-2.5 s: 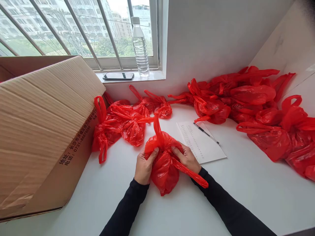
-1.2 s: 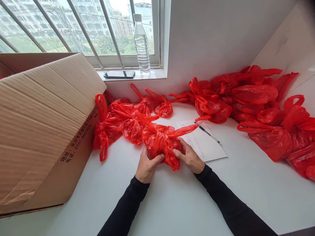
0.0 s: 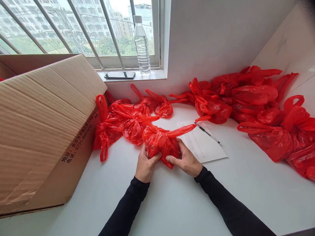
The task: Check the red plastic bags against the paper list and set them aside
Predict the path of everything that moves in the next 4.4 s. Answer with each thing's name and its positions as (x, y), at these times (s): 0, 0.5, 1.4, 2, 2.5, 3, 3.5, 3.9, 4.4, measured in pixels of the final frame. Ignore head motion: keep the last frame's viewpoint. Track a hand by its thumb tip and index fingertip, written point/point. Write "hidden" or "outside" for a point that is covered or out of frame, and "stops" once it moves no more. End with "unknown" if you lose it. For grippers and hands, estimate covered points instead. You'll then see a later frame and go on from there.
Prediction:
knotted red plastic bag: (161, 144) (162, 144) (165, 146) (168, 163) (156, 133) (160, 118) stops
left hand: (163, 152)/(156, 140) (161, 149)/(158, 139) (155, 147)/(151, 136) (151, 144)/(152, 141) (149, 118)/(144, 110) (168, 135)/(169, 126) (167, 141)/(168, 130) (161, 147)/(159, 137) (160, 147)/(160, 137)
right hand: (167, 157)/(168, 138) (167, 155)/(165, 145) (188, 138)/(178, 139) (186, 143)/(172, 155) (178, 144)/(174, 131) (183, 135)/(180, 129) (194, 129)/(192, 126) (217, 115)/(217, 112) (254, 98)/(253, 96)

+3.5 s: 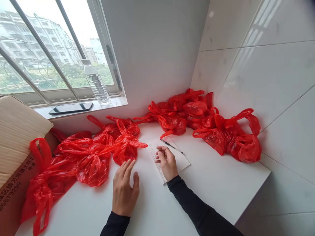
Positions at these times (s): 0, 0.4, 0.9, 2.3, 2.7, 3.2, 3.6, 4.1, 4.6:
knotted red plastic bag: (195, 109) (195, 109) (192, 112) (135, 181) (142, 178) (141, 185) (139, 187) (141, 194) (139, 199)
left hand: (136, 172)/(136, 161) (128, 183)/(126, 172) (127, 184)/(127, 171) (128, 183)/(132, 174) (136, 184)/(132, 179) (133, 186)/(129, 175) (130, 187)/(127, 175) (132, 187)/(131, 179) (128, 186)/(130, 182)
right hand: (160, 151)/(158, 149) (175, 134)/(176, 130) (196, 115)/(195, 114) (152, 153)/(145, 157) (148, 165)/(147, 162) (144, 174)/(143, 170) (144, 172)/(143, 172) (143, 172)/(144, 178) (144, 173)/(145, 178)

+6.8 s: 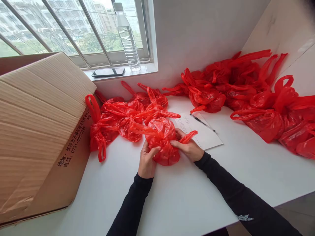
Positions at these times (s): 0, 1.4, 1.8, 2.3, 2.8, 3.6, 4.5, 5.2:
left hand: (161, 146)/(156, 135) (161, 148)/(153, 136) (162, 149)/(155, 137) (162, 148)/(155, 138) (164, 148)/(153, 134) (167, 149)/(158, 135) (167, 150)/(161, 138) (158, 143)/(159, 140)
right hand: (171, 142)/(167, 129) (168, 148)/(166, 129) (169, 145)/(165, 133) (167, 147)/(163, 136) (170, 142)/(166, 132) (173, 138)/(170, 129) (172, 139)/(170, 131) (171, 145)/(166, 136)

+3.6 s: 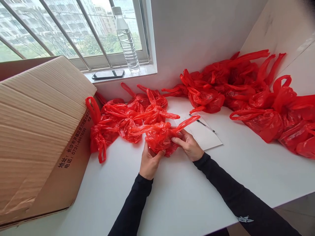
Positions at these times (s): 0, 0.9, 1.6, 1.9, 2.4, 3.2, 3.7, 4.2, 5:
knotted red plastic bag: (160, 139) (161, 139) (161, 143) (159, 143) (160, 141) (159, 143) (158, 148) (165, 151) (167, 150)
left hand: (166, 149)/(157, 135) (166, 150)/(160, 138) (157, 143)/(158, 140) (161, 148)/(156, 137) (159, 145)/(157, 140) (159, 146)/(157, 135) (155, 147)/(149, 139) (162, 146)/(161, 141) (158, 152)/(159, 146)
right hand: (172, 138)/(169, 129) (171, 139)/(169, 131) (170, 145)/(165, 137) (167, 149)/(164, 139) (169, 143)/(165, 137) (170, 150)/(167, 147) (178, 131)/(167, 133) (173, 137)/(171, 134) (174, 134)/(170, 129)

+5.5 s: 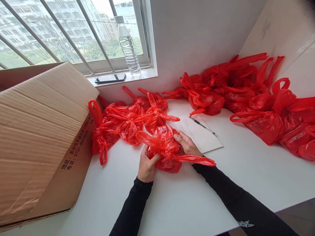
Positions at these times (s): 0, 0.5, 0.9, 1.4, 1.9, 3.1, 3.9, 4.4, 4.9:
knotted red plastic bag: (165, 149) (154, 143) (155, 145) (134, 169) (104, 182) (95, 178) stops
knotted red plastic bag: (266, 126) (266, 126) (266, 126) (266, 126) (266, 126) (260, 116) (151, 141) (161, 148) (164, 150)
left hand: (163, 152)/(156, 138) (155, 148)/(143, 136) (156, 148)/(145, 136) (131, 164)/(123, 155) (115, 187)/(99, 175) (162, 147)/(161, 140) (145, 143)/(154, 136) (162, 149)/(157, 136) (163, 148)/(159, 138)
right hand: (175, 134)/(169, 129) (169, 148)/(163, 135) (166, 151)/(161, 141) (164, 160)/(158, 155) (163, 158)/(158, 155) (252, 121)/(261, 123) (189, 129)/(186, 140) (183, 132)/(177, 133) (181, 139)/(178, 135)

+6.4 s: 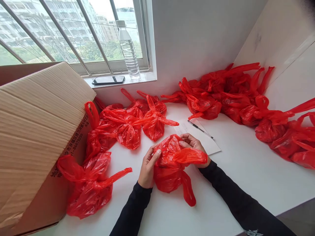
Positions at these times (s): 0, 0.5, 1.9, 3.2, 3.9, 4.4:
knotted red plastic bag: (169, 164) (173, 164) (173, 167) (174, 166) (170, 162) (165, 155)
left hand: (161, 150)/(163, 145) (164, 153)/(166, 147) (168, 155)/(169, 153) (169, 156)/(169, 154) (164, 154)/(164, 148) (157, 152)/(156, 145)
right hand: (180, 141)/(179, 140) (180, 144)/(177, 142) (178, 150)/(172, 142) (177, 149)/(174, 144) (176, 150)/(173, 140) (177, 149)/(169, 140)

